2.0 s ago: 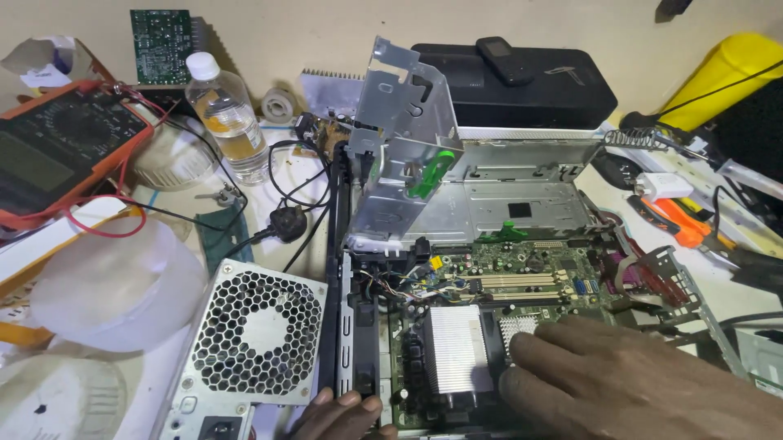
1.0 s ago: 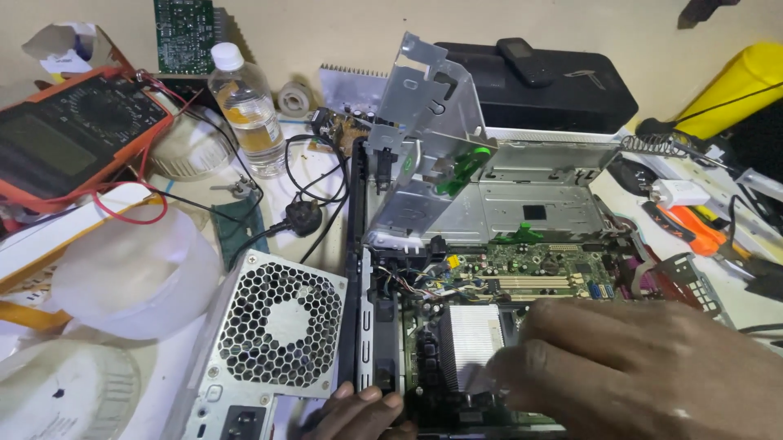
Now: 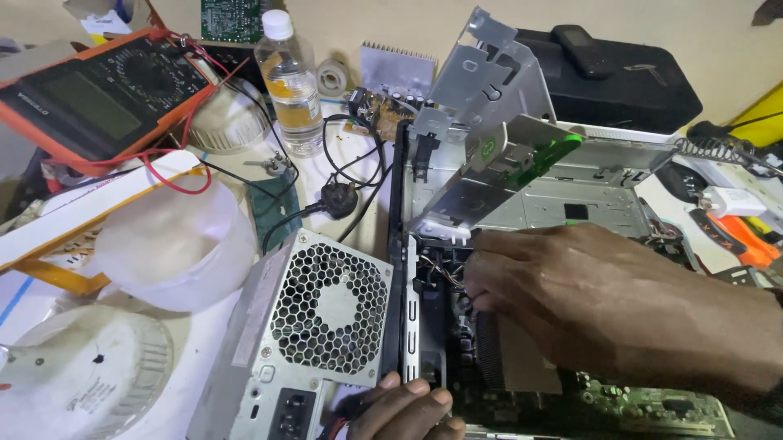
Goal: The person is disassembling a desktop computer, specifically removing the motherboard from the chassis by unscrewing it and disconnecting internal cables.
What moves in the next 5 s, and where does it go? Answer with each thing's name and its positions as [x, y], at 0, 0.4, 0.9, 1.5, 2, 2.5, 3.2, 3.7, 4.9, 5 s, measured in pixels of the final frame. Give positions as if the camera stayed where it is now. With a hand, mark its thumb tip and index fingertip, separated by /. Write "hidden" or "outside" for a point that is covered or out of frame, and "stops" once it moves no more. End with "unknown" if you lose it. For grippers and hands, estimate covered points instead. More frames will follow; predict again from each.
right hand: [516, 304]/[501, 319] [507, 305]/[509, 324] [476, 301]/[503, 318] [499, 315]/[496, 322] [533, 325]/[484, 328] [525, 301]/[450, 307] [537, 307]/[487, 308] [509, 300]/[524, 308] [484, 317]/[486, 296] [476, 313]/[509, 311]

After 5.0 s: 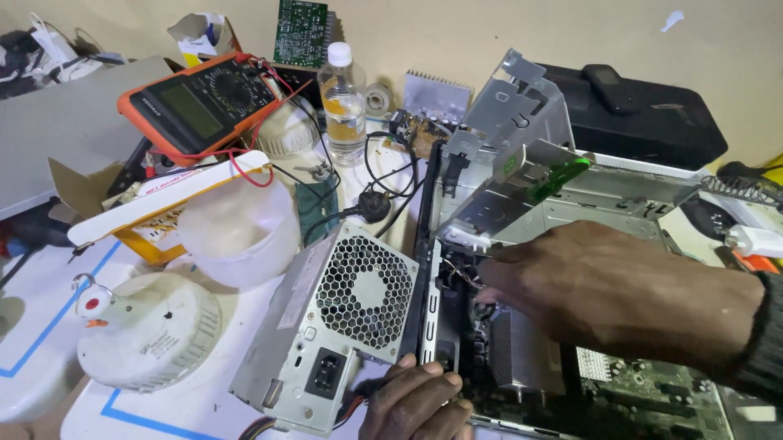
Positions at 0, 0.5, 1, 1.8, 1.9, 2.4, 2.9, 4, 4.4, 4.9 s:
left hand: [466, 406]/[470, 405] [462, 404]/[472, 408] [459, 404]/[472, 408] [463, 409]/[474, 406] [462, 408]/[473, 406] [567, 435]/[513, 358] [547, 428]/[525, 379] [517, 386]/[519, 373] [516, 390]/[521, 371] [520, 376]/[521, 376]
right hand: [492, 308]/[522, 310] [494, 301]/[527, 316] [499, 309]/[509, 302] [538, 327]/[501, 317] [533, 326]/[512, 325] [535, 320]/[480, 312] [509, 342]/[533, 344] [539, 325]/[516, 334] [491, 328]/[514, 332] [508, 323]/[487, 326]

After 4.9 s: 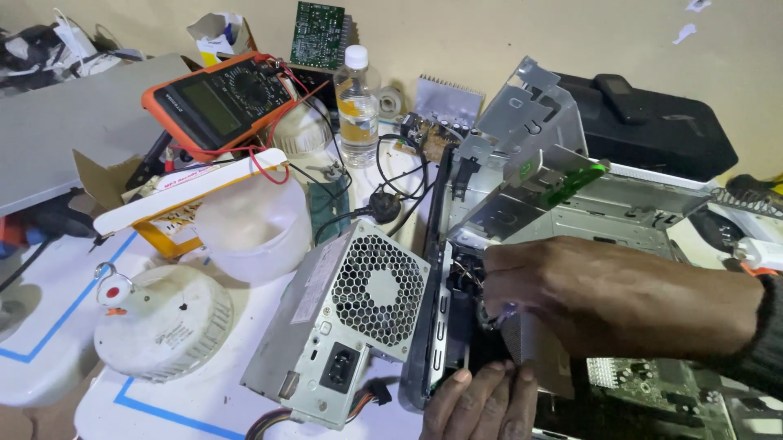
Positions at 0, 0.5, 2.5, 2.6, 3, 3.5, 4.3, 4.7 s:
left hand: [531, 377]/[531, 378] [477, 432]/[466, 401] [472, 439]/[458, 406] outside/[458, 407] outside/[454, 412] [493, 403]/[473, 350] [517, 405]/[511, 316] [530, 429]/[489, 307]
right hand: [521, 324]/[500, 326] [556, 332]/[523, 333] [516, 401]/[543, 397] [515, 403]/[544, 398] [528, 420]/[540, 402] [514, 415]/[523, 384] [561, 405]/[517, 406] [549, 417]/[495, 412]

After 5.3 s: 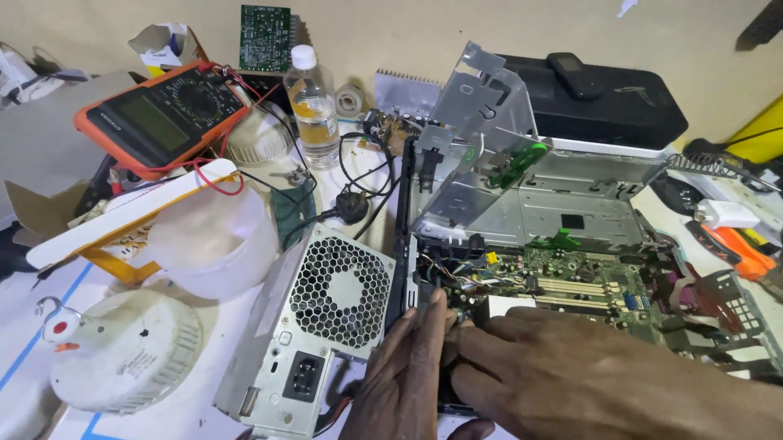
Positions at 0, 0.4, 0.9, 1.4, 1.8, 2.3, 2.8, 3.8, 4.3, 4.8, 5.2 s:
left hand: [480, 422]/[443, 298] [449, 344]/[445, 301] [449, 343]/[455, 311] [474, 374]/[452, 354] [503, 405]/[472, 365] [496, 370]/[461, 385] [463, 400]/[464, 363] [473, 390]/[448, 361] [504, 382]/[474, 378] [507, 394]/[490, 366] [508, 387]/[482, 360]
right hand: [479, 418]/[483, 395] [467, 409]/[489, 368] [461, 409]/[511, 410] [459, 404]/[472, 364] [465, 378]/[513, 357] [482, 399]/[514, 376] [487, 407]/[489, 377] outside/[474, 427] [496, 390]/[519, 376] outside/[536, 428] outside/[510, 404]

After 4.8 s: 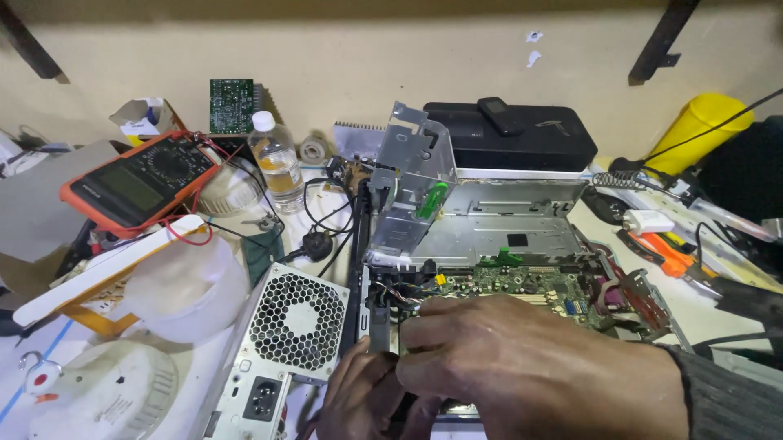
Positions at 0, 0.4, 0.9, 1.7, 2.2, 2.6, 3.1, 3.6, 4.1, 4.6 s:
left hand: [431, 389]/[424, 370] [431, 383]/[417, 365] [436, 389]/[422, 361] [444, 399]/[421, 366] [425, 414]/[429, 371] [435, 388]/[409, 389] [439, 393]/[425, 367] [437, 406]/[442, 374] [434, 411]/[433, 363] [444, 392]/[424, 360]
right hand: [438, 421]/[439, 408] [410, 424]/[426, 394] [431, 410]/[421, 382] [435, 411]/[405, 398] [433, 412]/[457, 409] [422, 379]/[429, 367] [424, 396]/[438, 368] [421, 423]/[428, 402] [434, 405]/[455, 405] [431, 402]/[446, 389]

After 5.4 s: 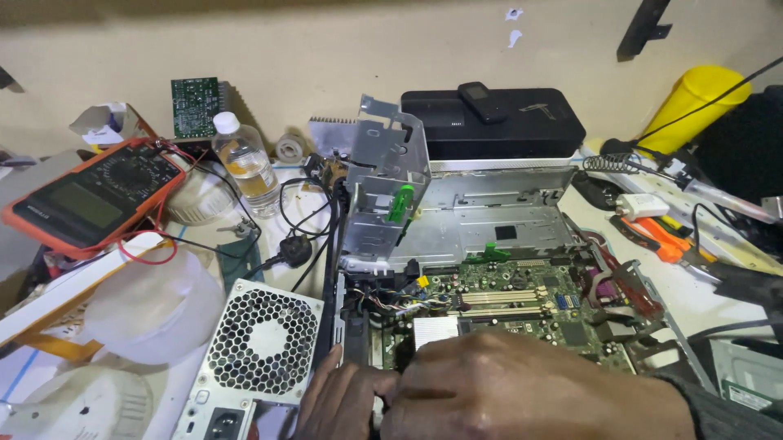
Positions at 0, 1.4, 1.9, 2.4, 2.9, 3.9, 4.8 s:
small screwdriver with translucent bluish handle: hidden [551, 302] [538, 299] [527, 301] hidden hidden hidden
left hand: [425, 414]/[397, 398] [446, 409]/[458, 304] [455, 404]/[444, 300] [455, 395]/[452, 298] [460, 396]/[450, 291] [440, 405]/[437, 296] [437, 402]/[438, 296]
right hand: outside/[406, 427] [562, 313]/[542, 286] [543, 305]/[523, 279] [535, 315]/[513, 289] [507, 301]/[532, 329] [502, 315]/[542, 329] [527, 310]/[541, 317]

